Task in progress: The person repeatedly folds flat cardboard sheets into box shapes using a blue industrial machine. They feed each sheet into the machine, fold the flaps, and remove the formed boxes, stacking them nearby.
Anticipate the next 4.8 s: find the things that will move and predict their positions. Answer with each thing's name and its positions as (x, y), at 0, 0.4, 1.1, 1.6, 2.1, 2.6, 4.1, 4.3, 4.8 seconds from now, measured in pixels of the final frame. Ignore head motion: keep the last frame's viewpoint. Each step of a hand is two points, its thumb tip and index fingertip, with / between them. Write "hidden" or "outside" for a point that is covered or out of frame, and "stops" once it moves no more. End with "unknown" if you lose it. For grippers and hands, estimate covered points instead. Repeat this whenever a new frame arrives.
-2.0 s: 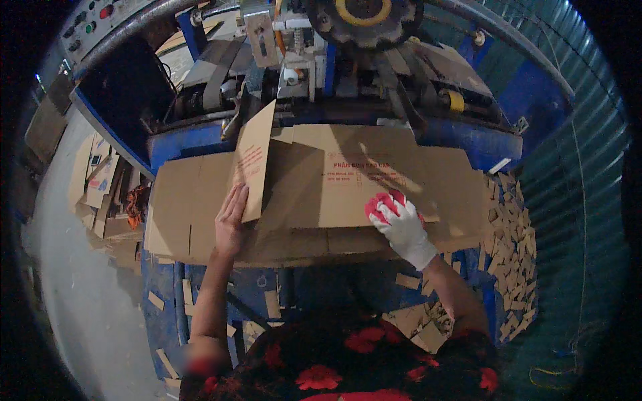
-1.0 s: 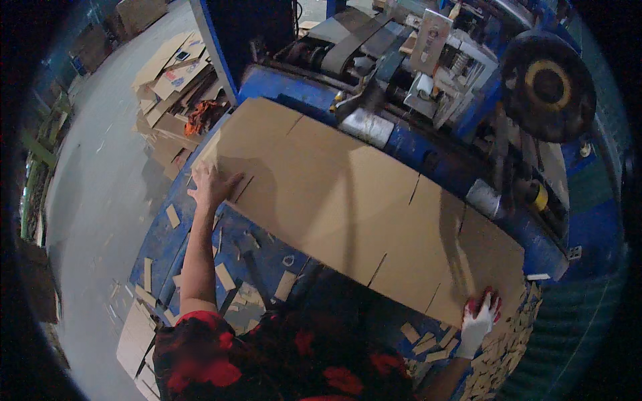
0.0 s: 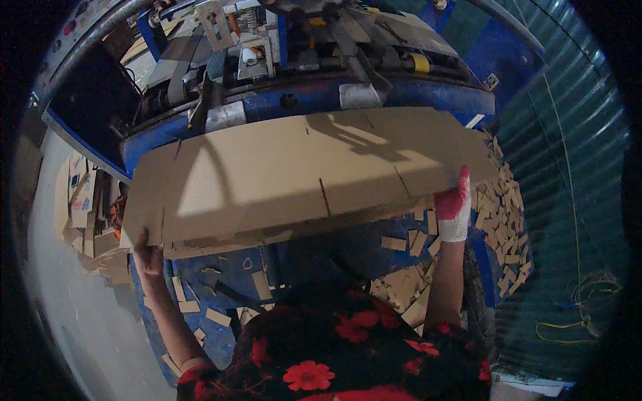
brown cardboard box blank with red print: (306, 175) (294, 192) (285, 94) (283, 79) hidden hidden hidden hidden hidden
brown cardboard box blank with red print: hidden hidden (276, 180) (276, 180) (276, 180) (261, 194) (298, 174) (295, 123) (269, 57)
left hand: (151, 238)/(144, 222) (203, 255)/(195, 234) (229, 123)/(230, 103) (170, 187)/(163, 171) (241, 117)/(235, 98) (163, 241)/(141, 246) (221, 224)/(214, 193) (225, 169)/(223, 141) (234, 107)/(225, 87)
right hand: (458, 177)/(456, 167) (386, 242)/(382, 221) (359, 122)/(341, 106) (412, 135)/(411, 113) (344, 99)/(347, 79) (425, 191)/(440, 164) (383, 218)/(363, 202) (369, 160)/(351, 147) (352, 85)/(348, 65)

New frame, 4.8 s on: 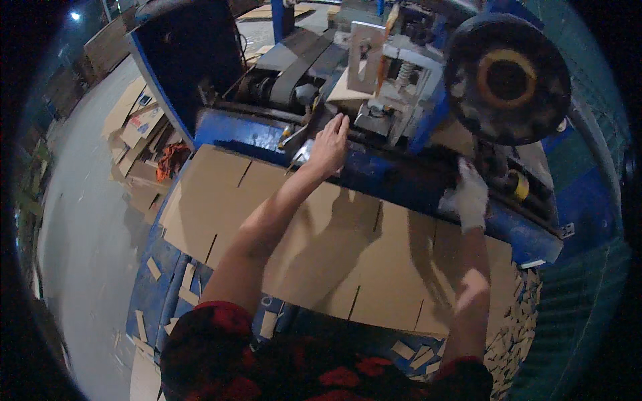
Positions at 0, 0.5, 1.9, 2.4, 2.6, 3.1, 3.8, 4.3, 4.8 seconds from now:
brown cardboard box blank with red print: (336, 251) (329, 242) (364, 248) (376, 206) (382, 191) hidden hidden hidden hidden
brown cardboard box blank with red print: hidden hidden hidden (351, 266) (351, 266) (351, 266) (365, 266) (327, 262) (373, 245)
left hand: (335, 146)/(337, 121) (195, 228)/(174, 218) (273, 265)/(282, 241) (294, 209)/(309, 186) (309, 197)/(321, 174) (260, 177)/(259, 157) (180, 218)/(162, 207) (194, 228)/(190, 209) (276, 253)/(284, 226)
right hand: (457, 189)/(464, 166) (451, 338)/(473, 322) (409, 335)/(403, 316) (413, 283)/(408, 267) (431, 251)/(427, 236) (459, 247)/(475, 229) (481, 345)/(492, 345) (388, 343)/(414, 322) (414, 309)/(409, 291)

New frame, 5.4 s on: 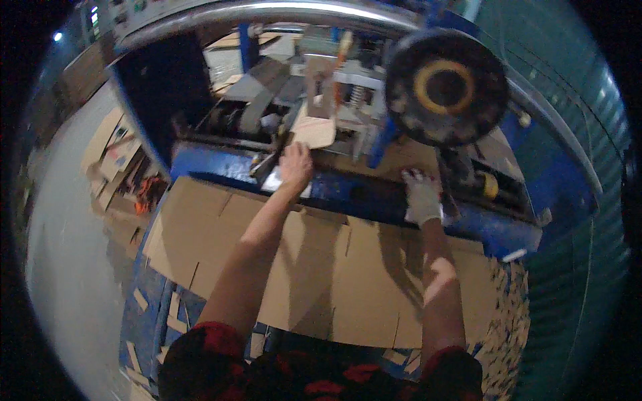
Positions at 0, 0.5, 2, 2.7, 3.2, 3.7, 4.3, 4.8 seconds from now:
brown cardboard box blank with red print: (321, 271) (301, 271) (313, 277) (358, 196) hidden hidden hidden hidden
brown cardboard box blank with red print: hidden hidden hidden (323, 293) (323, 293) (330, 315) (337, 313) (340, 324)
left hand: (306, 160)/(304, 147) (186, 252)/(164, 243) (205, 285)/(202, 264) (282, 206)/(293, 186) (228, 222)/(218, 204) (165, 275)/(145, 265) (160, 278)/(156, 259) (157, 285)/(165, 276)
right hand: (414, 190)/(407, 172) (457, 312)/(478, 293) (369, 356)/(370, 332) (383, 243)/(378, 229) (440, 257)/(461, 237) (469, 365)/(484, 365) (476, 360)/(485, 362) (476, 360)/(481, 352)

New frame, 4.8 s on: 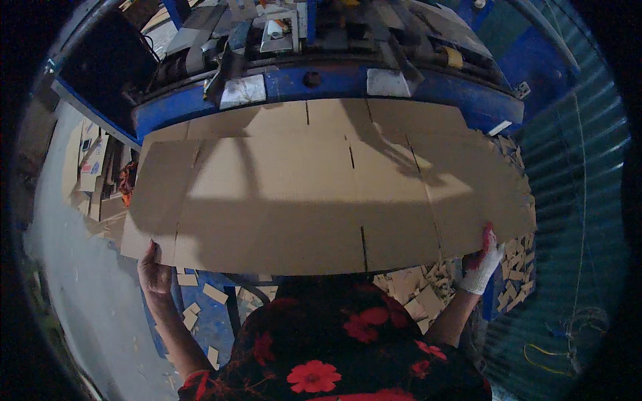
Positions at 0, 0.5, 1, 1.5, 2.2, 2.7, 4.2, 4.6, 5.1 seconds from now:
brown cardboard box blank with red print: (326, 204) (311, 170) (319, 99) (304, 32) hidden hidden hidden hidden hidden
brown cardboard box blank with red print: hidden hidden (317, 203) (317, 203) (324, 182) (322, 167) hidden hidden hidden
brown cardboard box blank with red print: hidden hidden hidden hidden hidden hidden (291, 193) (316, 190) (295, 184)
left hand: (150, 241)/(156, 230) (184, 202)/(183, 190) (238, 137)/(245, 112) (244, 112)/(240, 93) (174, 237)/(158, 234) (223, 217)/(213, 193) (178, 224)/(151, 224) (143, 222)/(127, 214) (174, 220)/(172, 208)
right hand: (489, 231)/(492, 222) (385, 240)/(374, 212) (368, 142)/(354, 128) (380, 82)/(378, 63) (482, 223)/(491, 212) (388, 230)/(373, 215) (479, 222)/(508, 218) (503, 223)/(514, 216) (366, 245)/(351, 223)

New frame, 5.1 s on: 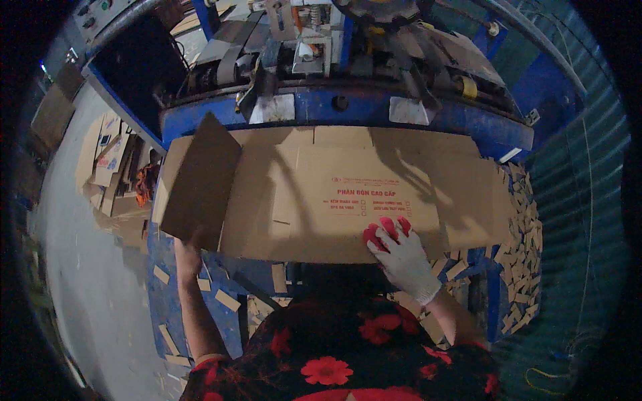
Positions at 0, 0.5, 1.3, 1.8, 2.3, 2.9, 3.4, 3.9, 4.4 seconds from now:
brown cardboard box blank with red print: (321, 200) (344, 126) hidden hidden hidden hidden hidden hidden hidden
brown cardboard box blank with red print: hidden (337, 204) (356, 199) (366, 219) (347, 203) (345, 182) (337, 124) (358, 63) hidden
brown cardboard box blank with red print: hidden hidden hidden hidden hidden hidden (320, 201) (320, 201) (342, 197)
left hand: (198, 224)/(195, 212) (266, 157)/(270, 135) (183, 207)/(165, 204) (185, 229)/(170, 229) (230, 245)/(219, 224) (251, 207)/(248, 184) (267, 155)/(268, 132) (278, 95)/(281, 80) (187, 192)/(177, 185)
right hand: (383, 262)/(371, 240) (392, 169)/(379, 156) (473, 207)/(503, 198) (511, 257)/(514, 250) (384, 264)/(371, 248) (400, 228)/(393, 218) (395, 172)/(383, 161) (386, 94)/(375, 78) (476, 216)/(494, 207)

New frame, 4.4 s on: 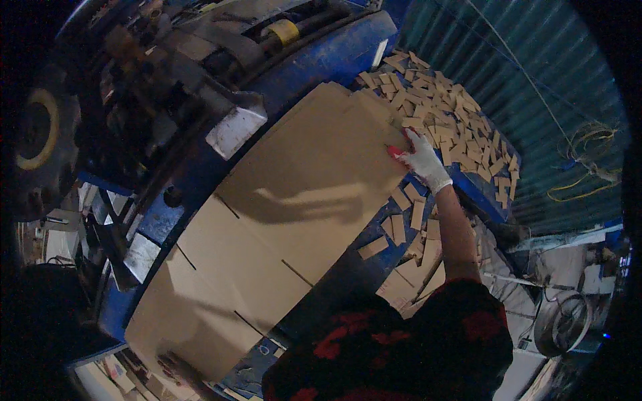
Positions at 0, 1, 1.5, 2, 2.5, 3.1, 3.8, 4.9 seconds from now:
brown cardboard box blank with red print: (266, 236) (220, 277) (220, 277) (220, 277) (220, 277) (220, 277) (239, 259) (229, 281)
left hand: (173, 356)/(163, 357) (174, 335)/(162, 341) unknown
right hand: (394, 154)/(405, 127) (282, 195)/(268, 172) (272, 211)/(259, 189) (277, 213)/(267, 193) (367, 208)/(367, 190) (460, 224)/(458, 219) (394, 156)/(412, 134) (423, 171)/(413, 152)

